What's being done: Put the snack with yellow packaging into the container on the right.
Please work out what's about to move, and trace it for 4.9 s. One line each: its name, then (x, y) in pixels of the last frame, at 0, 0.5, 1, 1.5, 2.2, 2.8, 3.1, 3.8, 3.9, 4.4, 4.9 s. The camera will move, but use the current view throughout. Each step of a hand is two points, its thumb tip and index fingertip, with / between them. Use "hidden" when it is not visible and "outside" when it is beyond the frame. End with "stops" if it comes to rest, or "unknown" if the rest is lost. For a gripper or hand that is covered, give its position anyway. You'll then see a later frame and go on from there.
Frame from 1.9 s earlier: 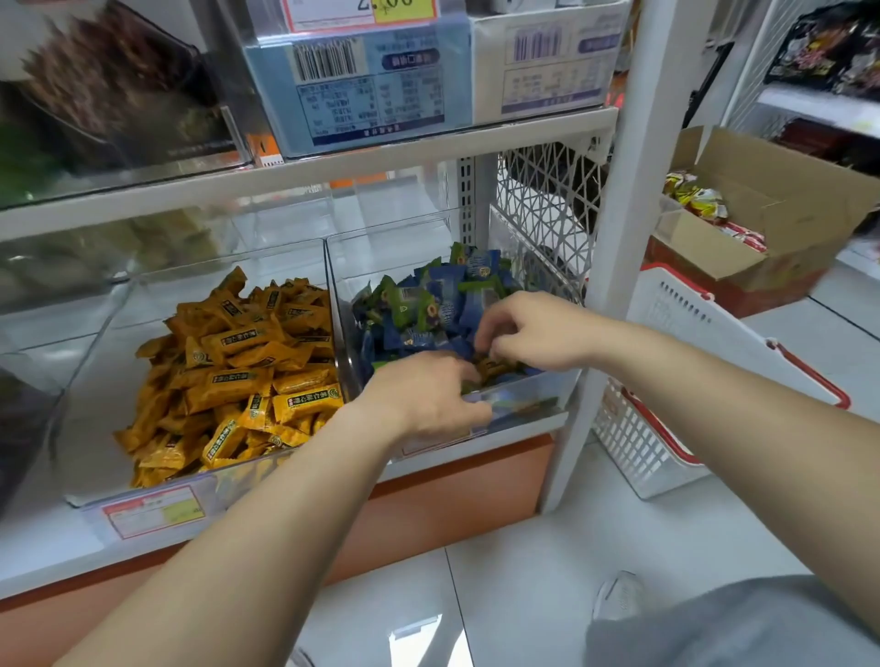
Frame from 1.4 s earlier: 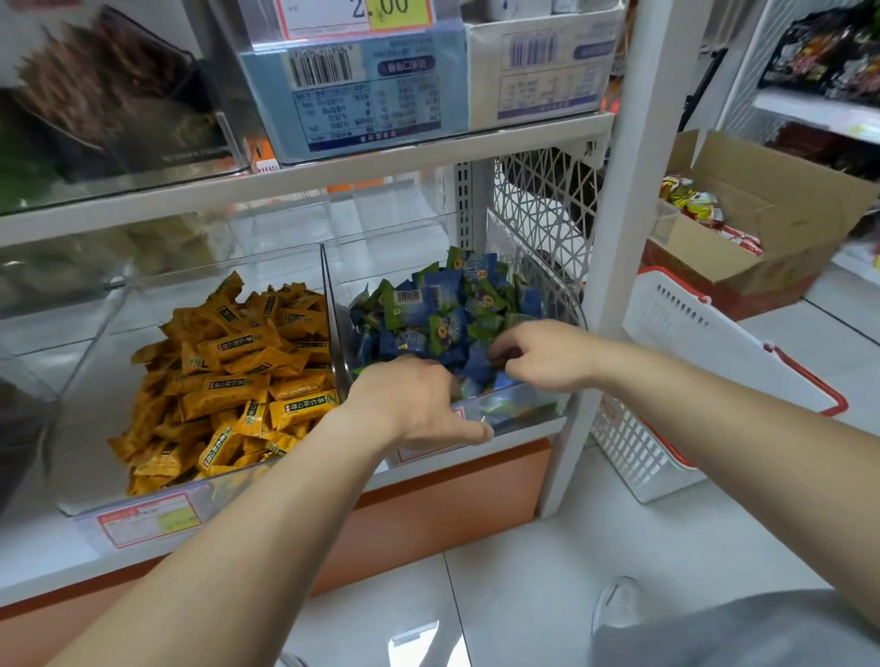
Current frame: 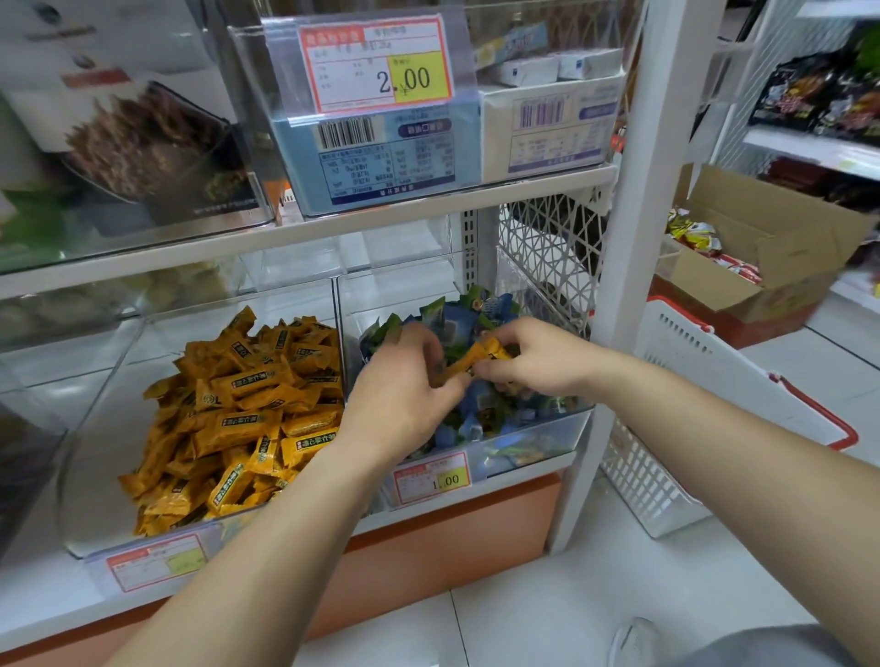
yellow snack packet: (474, 356) (426, 326) (304, 343) hidden hidden hidden hidden hidden hidden hidden hidden
yellow snack packet: hidden hidden hidden hidden (482, 409) (450, 386) (442, 377) (450, 356) (452, 353) (433, 337) (288, 350)
yellow snack packet: hidden hidden hidden hidden hidden (477, 411) (495, 403) (486, 343) (484, 335) (445, 318) (296, 338)
left hand: (469, 374)/(442, 363) (428, 311)/(435, 308) (316, 345)/(297, 316) (467, 406)/(473, 395) (499, 421)/(474, 405) (472, 396)/(458, 397) (469, 386)/(461, 386) (460, 337)/(446, 329) (460, 333)/(449, 328) (438, 320)/(435, 318) (309, 355)/(278, 325)
right hand: (469, 365)/(483, 377) (435, 343)/(427, 323) (456, 371)/(457, 382) (487, 411)/(470, 416) (497, 435)/(477, 412) (474, 423)/(464, 385) (472, 418)/(468, 390) (467, 340)/(461, 318) (468, 334)/(465, 307) (450, 320)/(453, 313) (467, 371)/(468, 367)

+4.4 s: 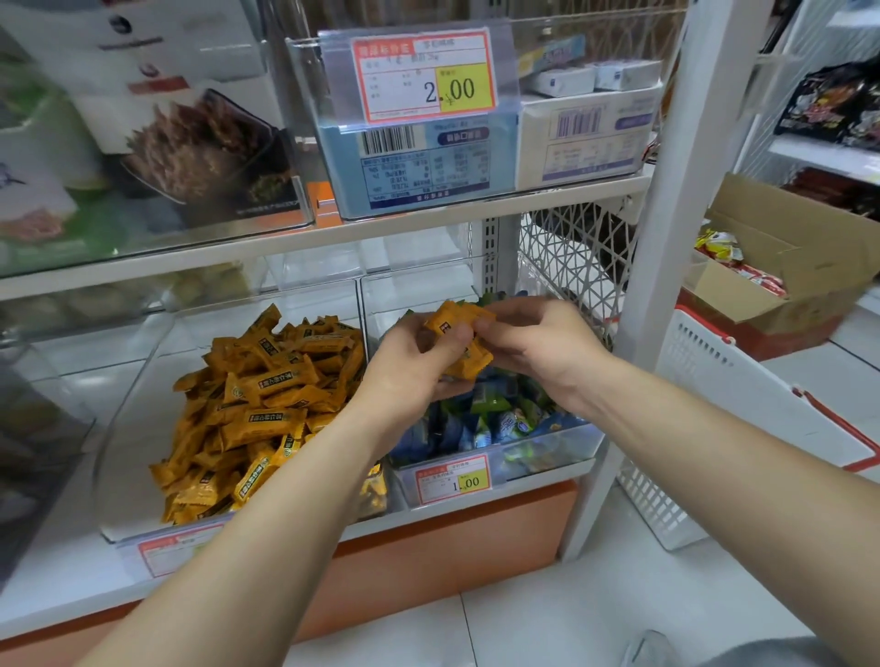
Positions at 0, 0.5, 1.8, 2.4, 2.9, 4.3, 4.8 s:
yellow snack packet: (458, 340) (314, 349) hidden hidden hidden hidden hidden
yellow snack packet: (470, 322) (323, 337) hidden hidden hidden hidden hidden
yellow snack packet: hidden hidden hidden (494, 366) (317, 346) hidden hidden
left hand: (465, 324)/(460, 321) (334, 354)/(304, 324) (503, 427)/(514, 424) (505, 371)/(495, 353) (325, 341)/(315, 324) (483, 418)/(458, 403) (491, 444)/(469, 413)
right hand: (475, 324)/(477, 317) (489, 375)/(490, 371) (515, 434)/(515, 448) (496, 377)/(493, 354) (473, 384)/(463, 369) (501, 434)/(491, 409) (515, 442)/(488, 417)

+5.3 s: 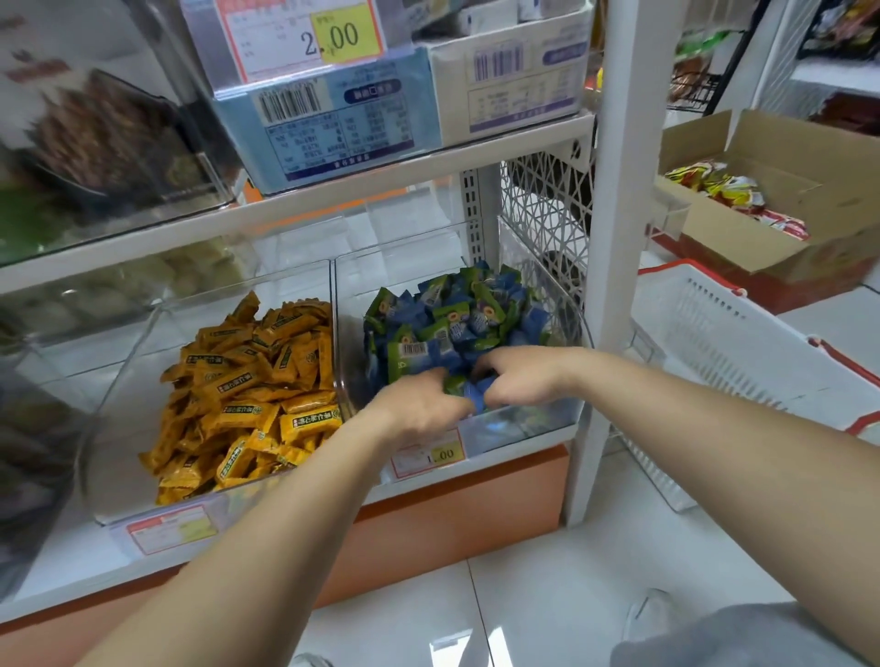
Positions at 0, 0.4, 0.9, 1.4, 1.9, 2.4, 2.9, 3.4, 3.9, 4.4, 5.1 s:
yellow snack packet: hidden hidden hidden (486, 423) (486, 423) (486, 423) (479, 367) (286, 325) (269, 354) stops
left hand: (478, 399)/(456, 384) (468, 405)/(449, 399) (473, 404)/(459, 397) (476, 396)/(459, 377) (461, 381)/(461, 388) (456, 390)/(450, 358) (446, 361)/(442, 334) (294, 329)/(280, 311) (376, 348)/(348, 304) (369, 349)/(345, 305) (381, 323)/(373, 300)
right hand: (482, 402)/(476, 397) (487, 403)/(474, 389) (477, 393)/(461, 395) (474, 366)/(465, 347) (488, 397)/(482, 398) (474, 450)/(458, 413) (471, 374)/(458, 359) (429, 330)/(418, 319) (437, 312)/(478, 264) (418, 343)/(436, 328) (428, 388)/(436, 363)

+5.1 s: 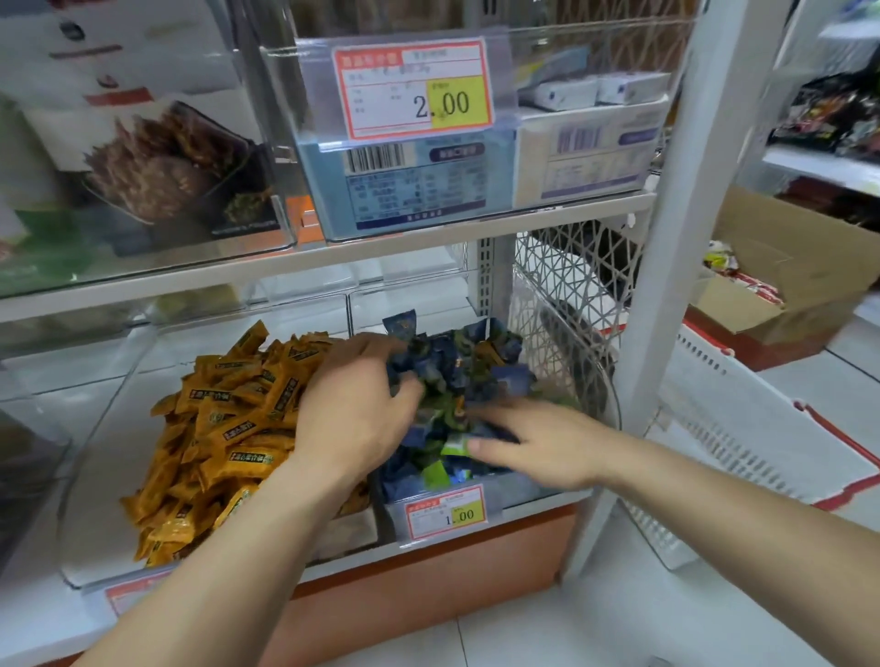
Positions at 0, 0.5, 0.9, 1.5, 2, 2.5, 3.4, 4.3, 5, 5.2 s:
bunch of yellow snack packets: hidden hidden (493, 360) (493, 360) (489, 355) (502, 359) (517, 364) (493, 338) (506, 365) (532, 349)
left hand: (411, 370)/(401, 345) (506, 347)/(491, 347) (484, 353)/(480, 347) (467, 347)/(445, 340) (478, 361)/(488, 342) (507, 378)/(490, 341) (516, 384)/(497, 372) (514, 337)/(494, 317) (525, 371)/(490, 324) (505, 317)/(480, 310)
right hand: (460, 444)/(458, 413) (464, 443)/(493, 450) (469, 437)/(477, 439) (465, 431)/(466, 428) (469, 429)/(470, 428) (474, 423)/(493, 430) (488, 445)/(488, 425) (505, 309)/(492, 316) (476, 345)/(462, 353) (503, 329)/(497, 330)

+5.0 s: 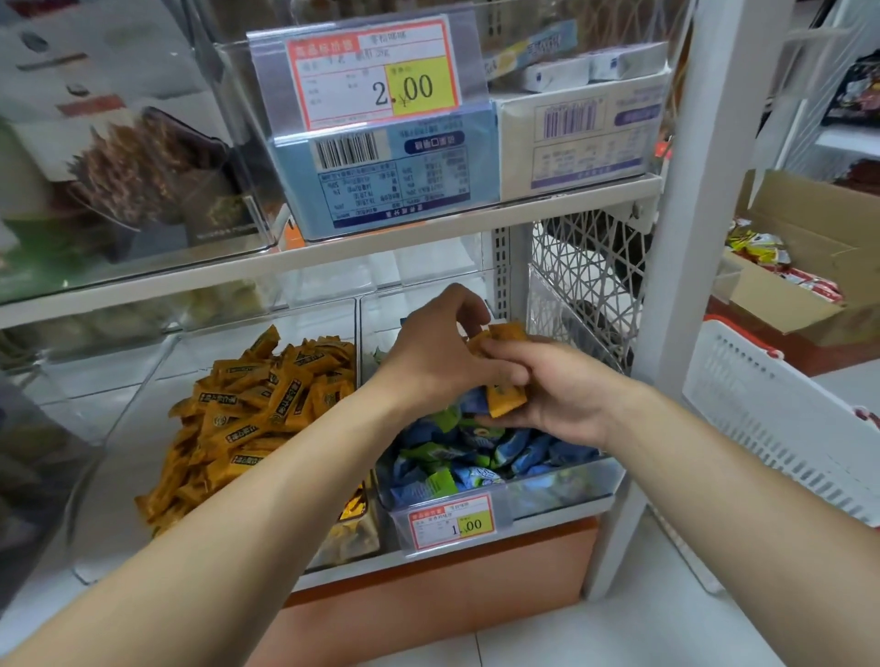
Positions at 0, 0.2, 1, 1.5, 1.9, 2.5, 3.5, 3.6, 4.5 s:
bunch of yellow snack packets: (503, 369) (536, 351) (545, 349) (335, 334) (243, 344) hidden hidden hidden hidden
yellow snack packet: hidden hidden (487, 376) (276, 343) (194, 372) hidden hidden hidden hidden
left hand: (527, 375)/(491, 325) (506, 317)/(480, 311) (491, 367)/(483, 368) (275, 327)/(274, 334) (213, 377)/(210, 364) (328, 389)/(315, 371) (377, 388)/(371, 344) (377, 388)/(371, 345) (400, 387)/(396, 354)
right hand: (477, 347)/(463, 356) (507, 330)/(504, 332) (516, 335)/(537, 347) (295, 331)/(323, 325) (220, 366)/(253, 317) (409, 403)/(422, 380) (421, 375)/(445, 395) (418, 379)/(443, 400) (449, 386)/(436, 365)

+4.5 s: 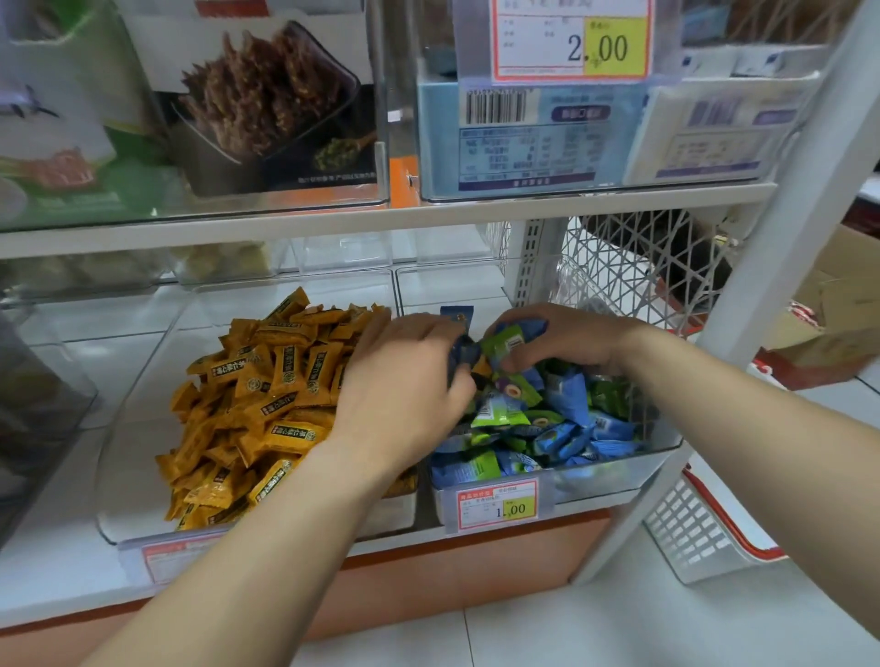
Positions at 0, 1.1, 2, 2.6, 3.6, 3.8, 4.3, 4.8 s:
yellow snack packet: hidden hidden (539, 395) (414, 317) (399, 342) (400, 343) (402, 351) (364, 290)
yellow snack packet: hidden (482, 394) (482, 394) (482, 394) (429, 325) (432, 328) (433, 334) (391, 290)
yellow snack packet: hidden hidden hidden hidden hidden hidden (553, 387) (422, 305)
left hand: (459, 366)/(452, 331) (551, 439)/(537, 407) (521, 430)/(491, 416) (423, 326)/(418, 306) (440, 338)/(421, 318) (439, 340)/(424, 318) (440, 348)/(424, 326) (386, 297)/(398, 291)
right hand: (500, 369)/(483, 346) (568, 412)/(568, 385) (532, 400)/(521, 393) (468, 330)/(466, 336) (523, 331)/(519, 330) (541, 384)/(542, 379) (558, 396)/(556, 385) (419, 320)/(419, 298)

